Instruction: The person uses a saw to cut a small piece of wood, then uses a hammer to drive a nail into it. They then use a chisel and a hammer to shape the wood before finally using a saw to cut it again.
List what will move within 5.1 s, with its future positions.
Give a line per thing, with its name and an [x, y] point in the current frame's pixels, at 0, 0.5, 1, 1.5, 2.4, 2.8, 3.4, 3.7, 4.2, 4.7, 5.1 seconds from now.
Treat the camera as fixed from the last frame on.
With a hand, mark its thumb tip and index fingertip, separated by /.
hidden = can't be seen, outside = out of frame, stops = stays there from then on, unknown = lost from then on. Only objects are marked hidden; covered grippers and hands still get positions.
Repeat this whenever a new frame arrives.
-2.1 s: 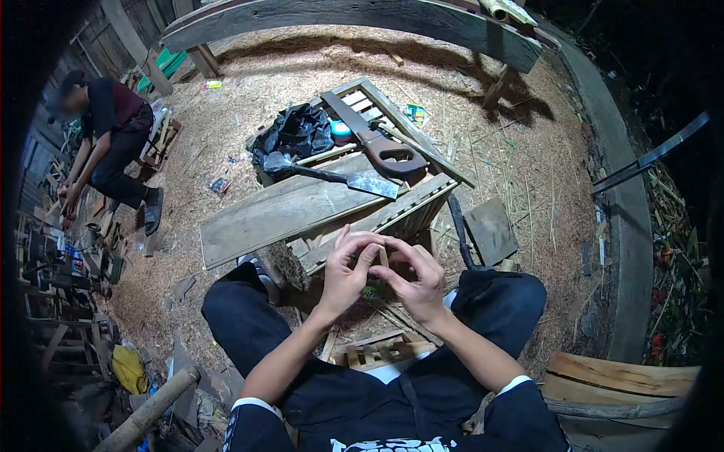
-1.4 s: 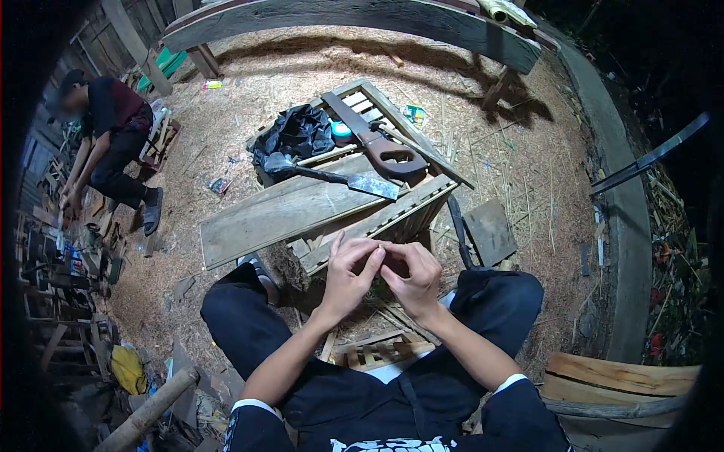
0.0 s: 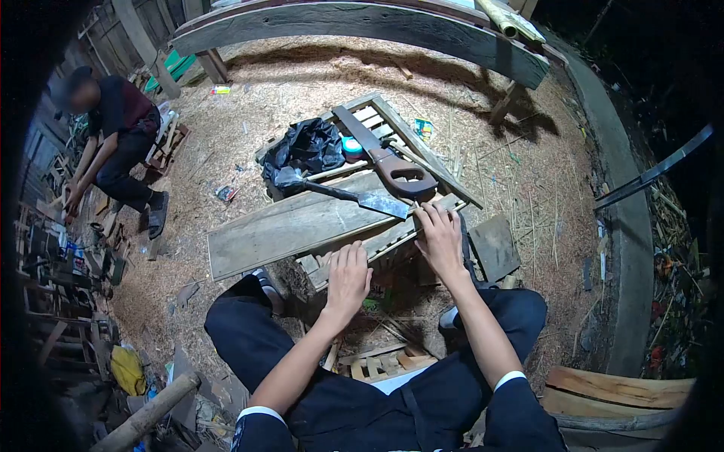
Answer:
slatted wooden crate: [371, 198] [367, 204] [344, 211] [342, 225] [348, 237] stops
wide chisel with dark handle: [360, 199] [360, 199] [360, 199] [360, 199] [360, 199] [335, 267] [329, 242] [333, 234] stops
left hand: [369, 267]/[362, 246] [352, 274]/[351, 257] [304, 309]/[307, 285] [336, 313]/[334, 291] [348, 317]/[341, 306] [333, 290]/[331, 281] [345, 288]/[337, 284] [362, 283]/[357, 278] [370, 284]/[366, 276] stops
right hand: [420, 236]/[420, 207] [418, 242]/[406, 220] [370, 293]/[373, 264] [386, 307]/[379, 285] [372, 313]/[377, 295] [353, 297]/[360, 271] [354, 258]/[358, 239] [382, 254]/[385, 240] [389, 281]/[391, 259] [389, 280]/[390, 259] unknown

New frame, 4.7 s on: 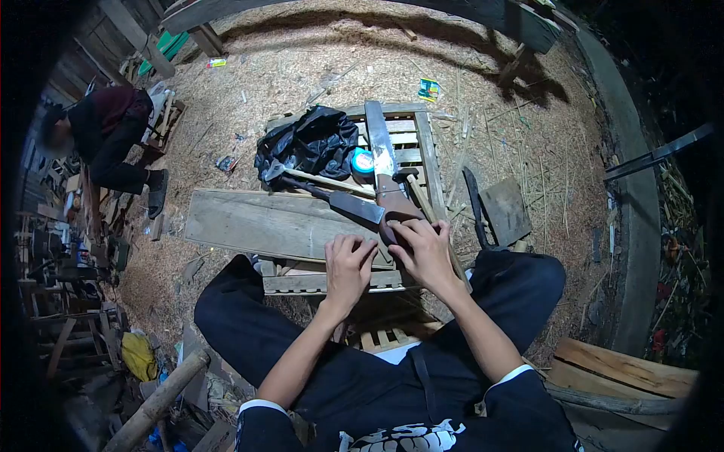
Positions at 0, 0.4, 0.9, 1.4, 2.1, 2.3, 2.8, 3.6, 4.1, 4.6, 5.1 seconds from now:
small wooden stick: [380, 249] [383, 249] [382, 249] [383, 250] [375, 247] [374, 246] [363, 241] hidden hidden hidden hidden
hand saw with brown handle: [386, 177] [386, 177] [386, 177] [386, 177] [389, 179] [389, 179] [400, 178] [364, 246] [364, 246] [370, 255] [372, 246]
left hand: [375, 249]/[374, 239] [376, 248]/[374, 240] [375, 252]/[375, 240] [376, 252]/[376, 240] [370, 250]/[368, 239] [369, 250]/[368, 241] [358, 243]/[355, 234] [348, 244]/[347, 234] stops

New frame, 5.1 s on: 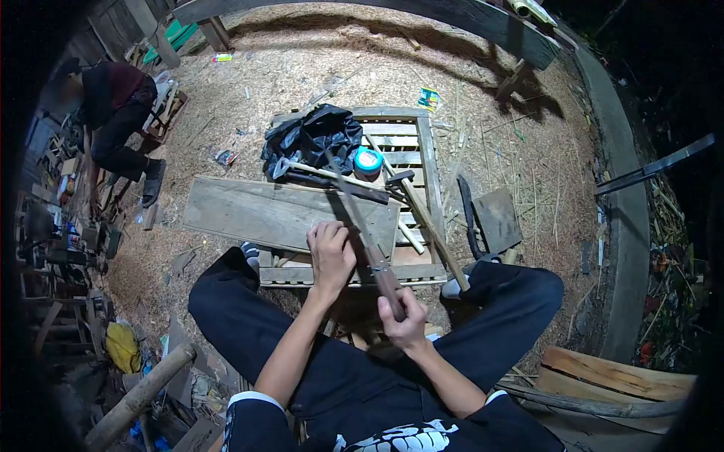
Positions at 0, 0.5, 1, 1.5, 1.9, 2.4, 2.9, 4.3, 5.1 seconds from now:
hand saw with brown handle: [369, 240] [366, 186] stops
machete with black handle: [468, 212] [468, 212] [468, 212] [467, 217] [470, 215] [372, 241] [308, 237] stops
left hand: [347, 236]/[347, 228] [344, 232]/[344, 220] [472, 195]/[489, 183] [485, 207]/[492, 200] [472, 207]/[479, 197] [309, 240]/[306, 234] [298, 242]/[298, 235] stops
right hand: [379, 295]/[392, 299] [358, 236]/[368, 230] [494, 209]/[499, 204] [470, 239]/[474, 232] [465, 222]/[471, 226] [377, 272]/[390, 257] [326, 287]/[342, 283] [329, 283]/[342, 281] [333, 286]/[345, 286]

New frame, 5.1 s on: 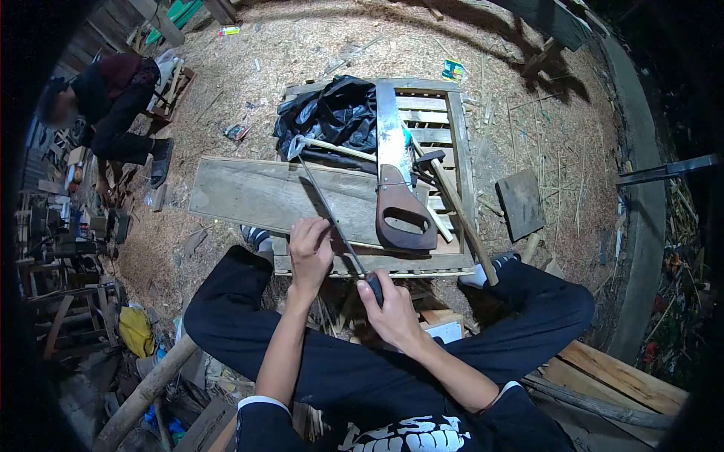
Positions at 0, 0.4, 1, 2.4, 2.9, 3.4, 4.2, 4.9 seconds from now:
right hand: [360, 280]/[372, 278] [358, 275]/[371, 277] [358, 282]/[373, 282] [361, 284]/[375, 281] [353, 278]/[370, 277] [351, 268]/[368, 267] [356, 281]/[371, 281] [354, 273]/[367, 272]

